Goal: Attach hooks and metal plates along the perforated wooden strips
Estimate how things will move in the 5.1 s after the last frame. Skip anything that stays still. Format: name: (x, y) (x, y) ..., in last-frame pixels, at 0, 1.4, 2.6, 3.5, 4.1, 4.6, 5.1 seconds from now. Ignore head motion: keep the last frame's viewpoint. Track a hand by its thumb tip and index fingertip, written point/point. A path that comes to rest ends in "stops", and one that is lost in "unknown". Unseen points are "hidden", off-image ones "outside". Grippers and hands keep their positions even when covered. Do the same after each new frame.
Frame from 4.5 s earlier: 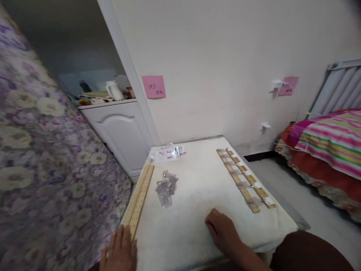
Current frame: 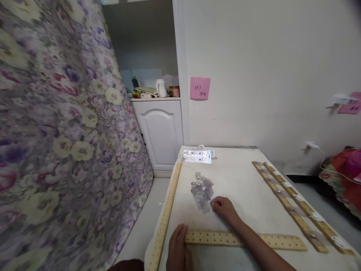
clear adhesive hook: (207, 207) (210, 223) (217, 259) (215, 246) (189, 246) (185, 241) (186, 240)
left hand: (182, 248)/(185, 229) (201, 239)/(207, 241) (205, 246)/(209, 252) (212, 254)/(210, 260) (187, 249)/(188, 262) (183, 247)/(185, 256) (186, 245)/(187, 254)
right hand: (213, 204)/(212, 207) (220, 231)/(215, 231) (213, 244)/(214, 247) (216, 235)/(219, 238) (194, 231)/(193, 233) (192, 230)/(189, 229) (192, 229)/(189, 228)

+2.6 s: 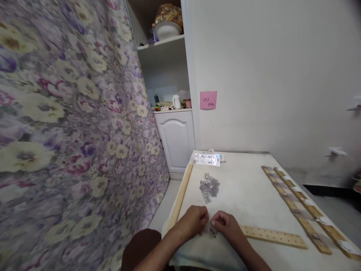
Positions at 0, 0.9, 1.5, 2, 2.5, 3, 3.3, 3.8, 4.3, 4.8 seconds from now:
clear adhesive hook: (213, 229) (213, 222) (194, 222) (192, 220) stops
left hand: (205, 221)/(208, 225) (211, 228)/(210, 234) (193, 225)/(193, 234) (190, 224)/(192, 231) (193, 223)/(193, 230) stops
right hand: (213, 222)/(214, 226) (215, 216)/(218, 220) (200, 214)/(199, 216) (198, 215)/(196, 215) (198, 215)/(197, 214) (199, 215)/(198, 214) (199, 215)/(197, 212) (198, 216)/(197, 213) (197, 218)/(197, 213) (196, 219)/(197, 214)

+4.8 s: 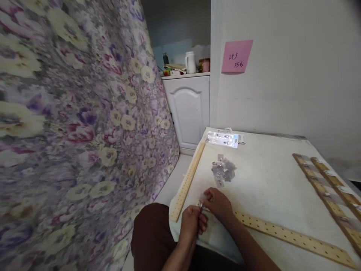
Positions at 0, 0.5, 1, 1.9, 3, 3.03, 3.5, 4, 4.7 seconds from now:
clear adhesive hook: (220, 182) (220, 182) (220, 182) (220, 182) (220, 182) (220, 182) (221, 177) (221, 176) (242, 193)
left hand: (201, 206)/(201, 211) (199, 209)/(199, 212) (201, 208)/(200, 214) (205, 212)/(200, 204) (208, 202)/(207, 198) (210, 201)/(209, 198) (223, 180)/(220, 180) (223, 179)/(219, 180) (241, 196)/(239, 203)
right hand: (204, 201)/(206, 195) (205, 200)/(206, 192) (239, 207)/(234, 204) (255, 220)/(249, 216) (258, 218)/(251, 215) (258, 217)/(252, 214) (258, 216)/(252, 213) (259, 215)/(252, 211) (261, 214)/(254, 209)

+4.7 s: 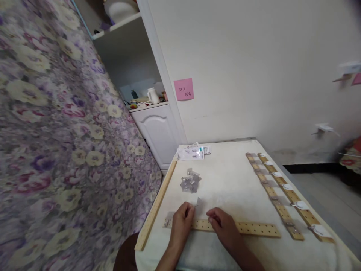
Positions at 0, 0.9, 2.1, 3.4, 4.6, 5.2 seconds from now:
clear adhesive hook: (198, 205) (204, 211) (205, 233) (184, 226) (184, 222) (184, 223)
left hand: (194, 207)/(193, 215) (201, 215)/(201, 225) (199, 230)/(197, 239) (178, 234)/(178, 240) (181, 232)/(181, 237) (180, 232)/(182, 238)
right hand: (212, 219)/(208, 217) (205, 222)/(203, 214) (211, 222)/(205, 223) (187, 218)/(181, 217) stops

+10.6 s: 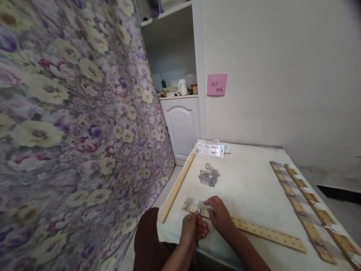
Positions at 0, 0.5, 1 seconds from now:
right hand: (212, 210)/(205, 205) (212, 217)/(203, 214) (216, 218)/(210, 210)

